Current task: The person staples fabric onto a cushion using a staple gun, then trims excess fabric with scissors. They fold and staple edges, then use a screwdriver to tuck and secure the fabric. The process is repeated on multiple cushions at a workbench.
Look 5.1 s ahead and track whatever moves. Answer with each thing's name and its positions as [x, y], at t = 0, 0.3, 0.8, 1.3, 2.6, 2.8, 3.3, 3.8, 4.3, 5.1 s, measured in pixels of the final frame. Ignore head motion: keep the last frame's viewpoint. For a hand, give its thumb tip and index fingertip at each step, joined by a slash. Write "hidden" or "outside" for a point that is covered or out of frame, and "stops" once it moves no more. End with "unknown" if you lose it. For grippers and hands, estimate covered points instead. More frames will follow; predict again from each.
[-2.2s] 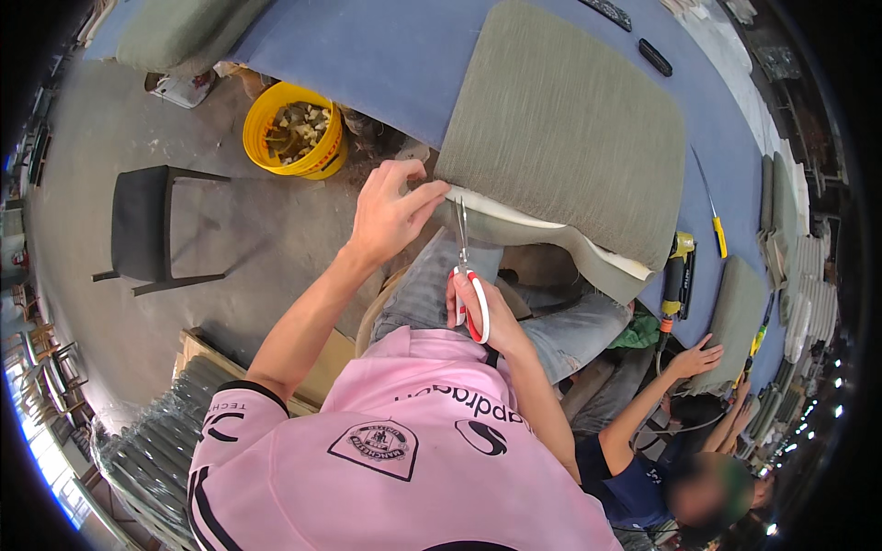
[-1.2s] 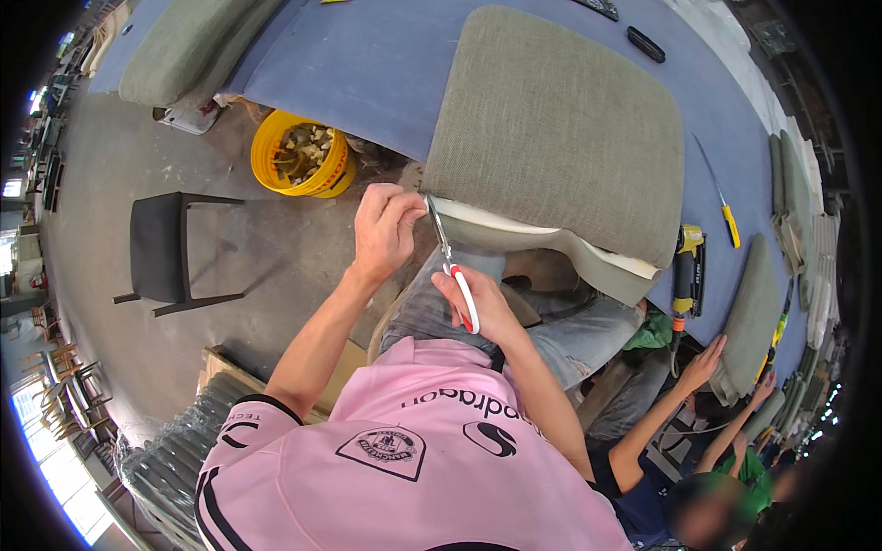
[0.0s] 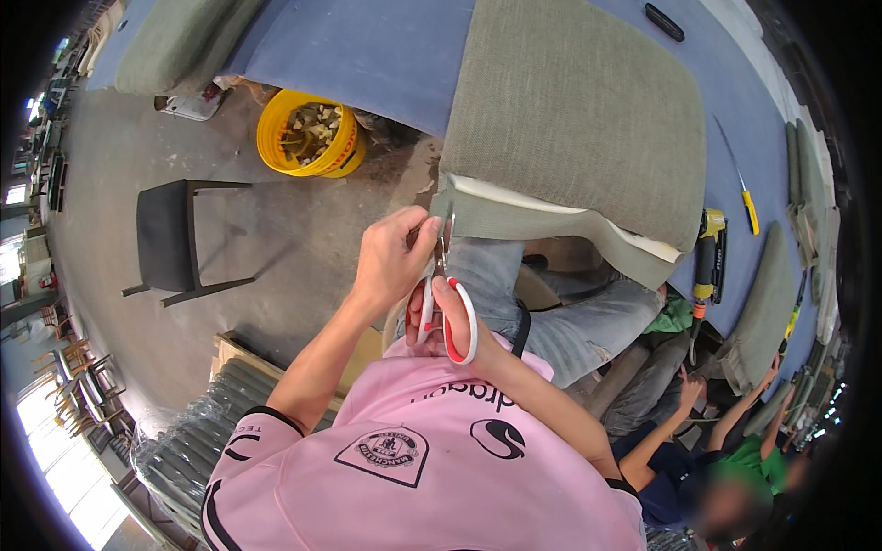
olive-green fabric-covered cushion: [576, 127] [574, 130] [579, 122] [581, 119] [578, 116] [576, 116] [579, 110] [577, 111] [580, 113] [597, 134]
red and white scissors: [442, 282] [440, 288] [447, 275] [455, 262] [488, 247] [484, 235] [496, 216] [492, 212] [488, 237] [732, 254]
left hand: [434, 222]/[418, 234] [430, 223]/[414, 234] [430, 229]/[415, 238] [425, 227]/[414, 235] [422, 185]/[418, 173] [420, 189]/[417, 177] [421, 195]/[420, 190] [422, 196]/[418, 190] [401, 195]/[395, 187] [516, 199]/[533, 212]
right hand: [434, 278]/[412, 313] [423, 303]/[423, 333] [430, 304]/[436, 320] [447, 291]/[456, 305] [485, 250]/[493, 295] [481, 236]/[497, 283] [487, 225]/[511, 253] [479, 228]/[499, 236] [478, 258]/[496, 257] [726, 258]/[733, 257]

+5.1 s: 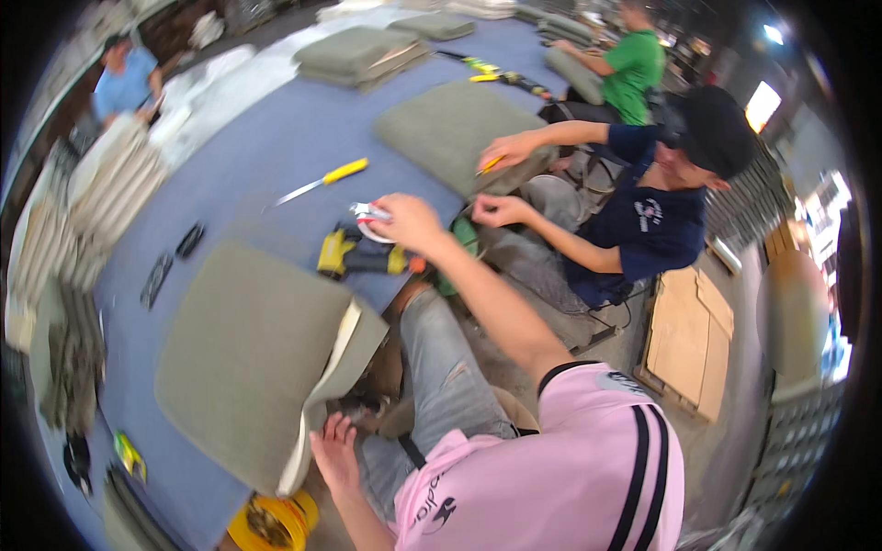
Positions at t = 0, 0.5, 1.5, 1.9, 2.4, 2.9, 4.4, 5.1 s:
olive-green fabric-covered cushion: [259, 365] [232, 383] [238, 356] [256, 352] [274, 308] [254, 328] [184, 406] [183, 358]
yellow and blue screwdriver: [325, 179] [325, 179] [325, 179] [325, 179] [325, 179] [325, 179] [330, 177] [400, 81]
left hand: [309, 435]/[327, 417] [221, 481]/[197, 462] [231, 264]/[245, 228] [237, 269]/[215, 240] [271, 307]/[241, 321] [280, 312]/[228, 353] [218, 251]/[173, 322] [212, 212]/[194, 262]
right hand: [377, 220]/[379, 206] [313, 348]/[295, 267] [260, 285]/[253, 239] [264, 270]/[257, 220] [296, 296]/[282, 266] [293, 316]/[278, 293] [340, 185]/[325, 164] [397, 78]/[391, 71]

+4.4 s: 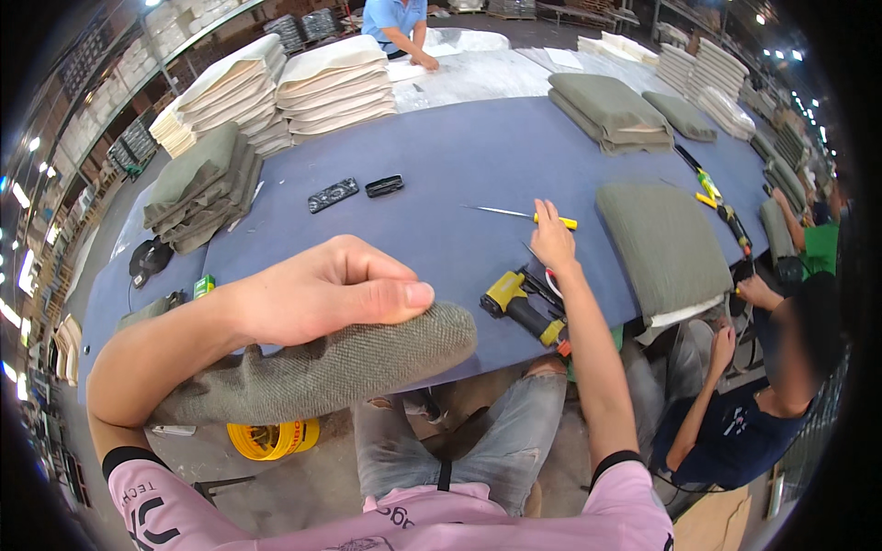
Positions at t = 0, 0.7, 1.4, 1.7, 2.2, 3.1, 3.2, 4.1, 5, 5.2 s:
olive-green fabric-covered cushion: [317, 372] [334, 315] [325, 306] [327, 310] [322, 328] [337, 349] [339, 351] [369, 499] [354, 390] [354, 389]
yellow and blue screwdriver: [535, 216] [648, 213] [652, 100] outside [524, 95] [561, 76] [581, 124] [538, 250] [575, 259] [575, 259]
yellow and black staple gun: [524, 307] [524, 307] [524, 307] [524, 307] [524, 307] [524, 307] [524, 307] [524, 307] [548, 372] [529, 396]
left hand: [436, 296]/[357, 321] [435, 229]/[394, 258] [442, 208]/[439, 246] [452, 215]/[460, 248] [456, 228]/[460, 262] [474, 262]/[475, 290] [476, 263]/[475, 296] [505, 478]/[469, 470] [472, 362]/[452, 367] [472, 364]/[454, 369]
right hand: [539, 229]/[536, 201] [653, 214]/[649, 198] [781, 82]/[704, 22] [686, 23]/outside [640, 37]/[611, 35] [597, 6]/[540, 21] outside [546, 267]/[558, 254] [530, 367]/[535, 360] [515, 407]/[526, 378]

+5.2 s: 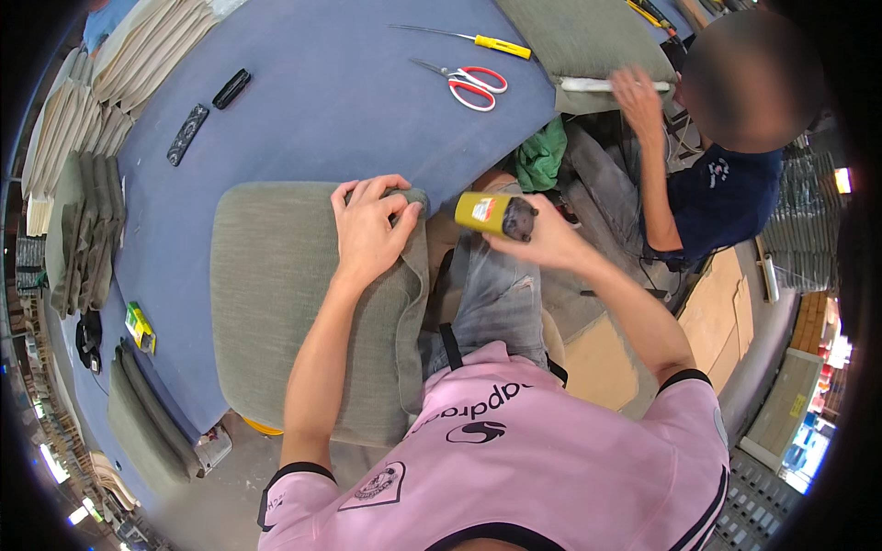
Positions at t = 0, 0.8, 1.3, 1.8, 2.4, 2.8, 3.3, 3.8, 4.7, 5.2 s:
olive-green fabric-covered cushion: [300, 306] [303, 289] [292, 314] [317, 315] [163, 215] [92, 474] hidden outside [135, 534] [133, 505]
yellow and black staple gun: [499, 216] [458, 224] [449, 165] [457, 118] stops
left hand: [414, 206]/[397, 221] [407, 199]/[403, 208] [365, 225]/[360, 216] [327, 401]/[282, 407] [203, 320]/[166, 318] [118, 377]/[91, 377] [157, 413]/[136, 409] [144, 411]/[132, 415] [178, 454]/[170, 453] [186, 461]/[168, 444]
right hand: [487, 235]/[484, 197] [468, 253]/[458, 220] [452, 196]/[461, 175] [370, 194]/[378, 180] outside unknown

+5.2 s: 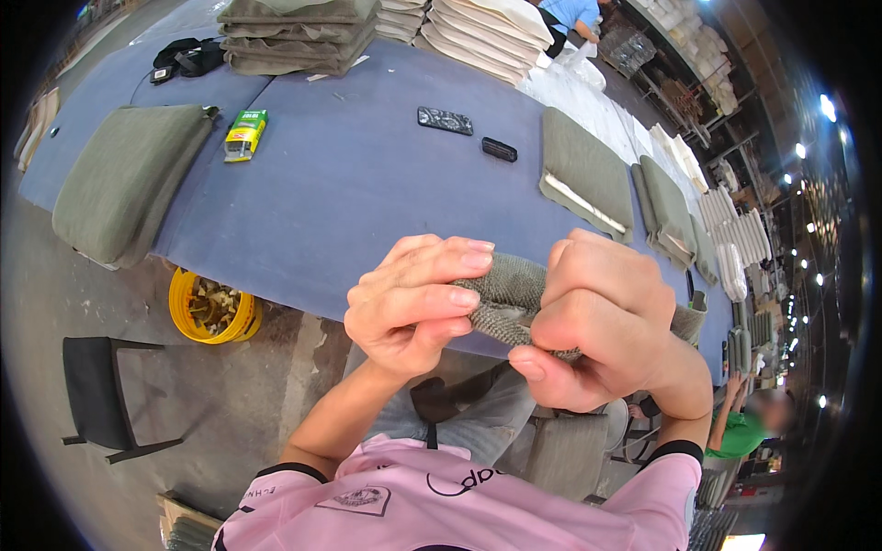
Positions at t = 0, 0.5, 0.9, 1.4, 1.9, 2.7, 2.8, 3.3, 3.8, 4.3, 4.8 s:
olive-green fabric-covered cushion: [507, 300] [482, 315] [472, 336] [449, 335] [693, 260] [633, 307] [631, 305] [615, 297] [626, 280] [623, 286] [609, 281]
yellow and blue screwdriver: [619, 309] [619, 309] [619, 309] [619, 309] [619, 309] [613, 296] [611, 297] [743, 275] [728, 279] [711, 357] [715, 345]
left hand: [476, 328]/[466, 296] [461, 321]/[443, 294] [474, 357]/[417, 322] [403, 380]/[385, 297] [738, 272]/[716, 215] [634, 317]/[638, 295] [632, 315]/[635, 288] [626, 300]/[616, 262] [630, 292]/[618, 256] [628, 291]/[623, 258] [625, 291]/[627, 260]
right hand: [497, 344]/[536, 336] [509, 287]/[542, 290] [470, 303]/[489, 305] [415, 378]/[442, 380] [681, 269]/[650, 286] [603, 299]/[611, 298] [605, 295]/[611, 295] [738, 268]/[721, 260] [748, 294]/[733, 271] [713, 373]/[705, 360] [724, 361]/[722, 356]

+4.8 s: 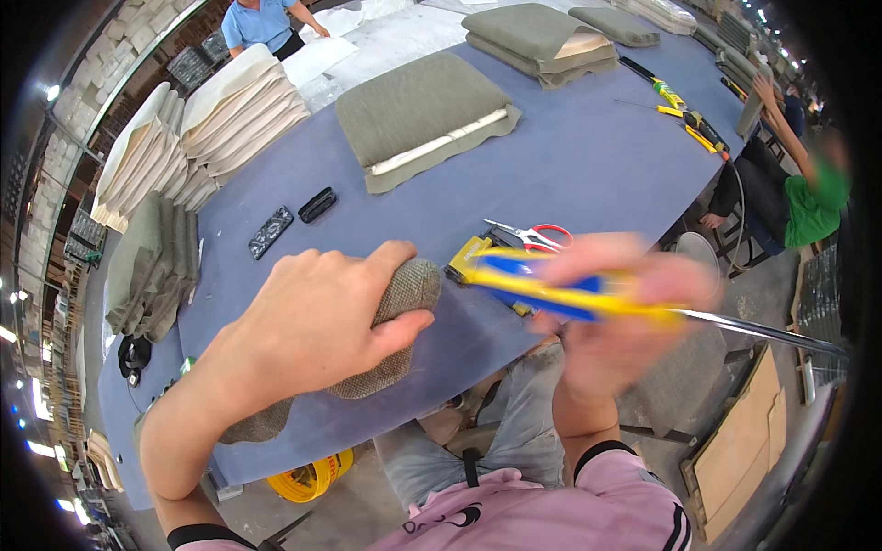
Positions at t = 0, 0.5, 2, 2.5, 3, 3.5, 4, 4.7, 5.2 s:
olive-green fabric-covered cushion: [351, 365] [363, 389] [373, 392] [369, 386] [362, 390] [342, 372] [291, 334] [277, 275] [301, 315]
yellow and blue screwdriver: [634, 306] [567, 199] [600, 380] [420, 191] [541, 168] [502, 235] [548, 222] stops
left hand: [413, 327]/[397, 270] [421, 341]/[405, 281] [432, 335]/[394, 297] [451, 332]/[393, 306] [447, 340]/[388, 313] [424, 304]/[418, 229] [399, 212]/[411, 184] [343, 171]/[386, 161] [382, 218]/[404, 181]
right hand: [690, 325]/[693, 278] [690, 170]/[650, 142] [676, 503]/[672, 403] [489, 142]/[468, 72] [566, 154]/[539, 134] [493, 228]/[505, 215] [481, 224]/[462, 243] [349, 202]/[362, 272] [488, 287]/[493, 247]

